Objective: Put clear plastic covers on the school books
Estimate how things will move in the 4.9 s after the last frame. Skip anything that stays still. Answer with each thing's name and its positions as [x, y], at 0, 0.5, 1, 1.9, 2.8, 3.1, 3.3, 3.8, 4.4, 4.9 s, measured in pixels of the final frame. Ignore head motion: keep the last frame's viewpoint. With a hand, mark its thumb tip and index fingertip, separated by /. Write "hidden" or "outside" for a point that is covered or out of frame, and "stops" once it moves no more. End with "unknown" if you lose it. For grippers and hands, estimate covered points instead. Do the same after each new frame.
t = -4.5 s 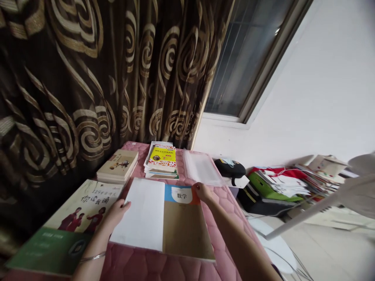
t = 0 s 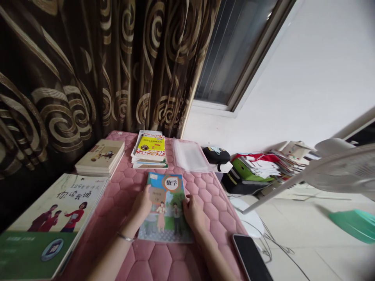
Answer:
blue math textbook: [165, 208] [155, 207] [157, 207] [156, 206] [159, 208] stops
clear plastic book cover: [165, 208] [155, 207] [157, 207] [156, 206] [159, 208] stops
right hand: [186, 200]/[185, 197] [175, 199]/[171, 194] [157, 192]/[160, 182] [176, 186]/[177, 188] [165, 196]/[165, 185] unknown

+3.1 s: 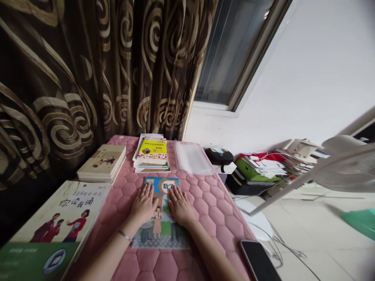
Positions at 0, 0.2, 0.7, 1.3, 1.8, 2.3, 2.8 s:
left hand: [157, 199]/[154, 186] [159, 196]/[158, 185] [155, 187]/[154, 177] [158, 188]/[155, 178] [149, 222]/[149, 204] [146, 223]/[147, 205] [164, 201]/[164, 189]

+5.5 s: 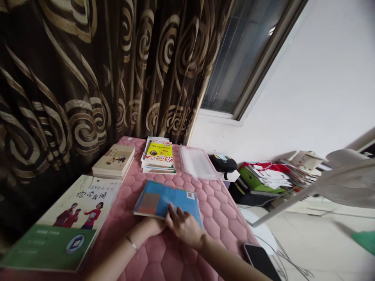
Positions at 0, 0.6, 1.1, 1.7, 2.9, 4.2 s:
blue math textbook: [168, 203] [170, 217] stops
clear plastic book cover: [168, 203] [170, 217] [170, 218] [170, 200] [165, 181] [170, 181]
left hand: [174, 203]/[172, 195] [146, 242]/[151, 231] [142, 242]/[150, 233] [136, 227]/[137, 208] [137, 232]/[142, 214] [139, 242]/[149, 229]
right hand: [171, 219]/[166, 213] [175, 241]/[170, 237] [189, 248]/[181, 239] [203, 204]/[196, 205] [184, 163]/[181, 162] [189, 247]/[184, 236]

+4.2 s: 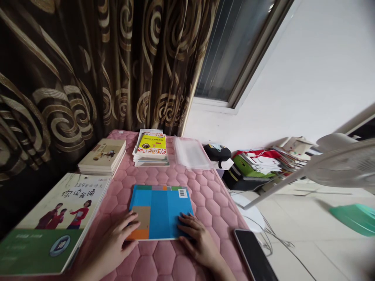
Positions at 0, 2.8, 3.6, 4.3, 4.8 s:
left hand: [131, 237]/[140, 224] [136, 182]/[135, 176] [138, 183]/[137, 176] [138, 182]/[136, 176] [137, 183]/[137, 181]
right hand: [180, 238]/[176, 228] [150, 204]/[140, 195] [159, 193]/[156, 188] [184, 181]/[190, 173] [186, 179]/[187, 176]

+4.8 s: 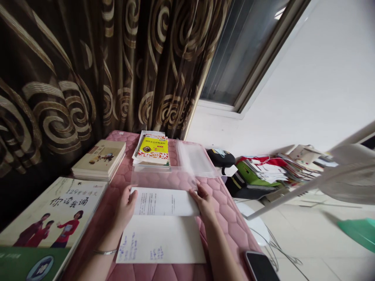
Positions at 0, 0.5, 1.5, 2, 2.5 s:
left hand: [136, 191]/[136, 188] [136, 191]/[136, 192] [136, 191]/[134, 195] stops
right hand: [190, 190]/[191, 185] [192, 191]/[194, 192] [192, 191]/[193, 193] [192, 190]/[193, 195] [193, 189]/[194, 197]

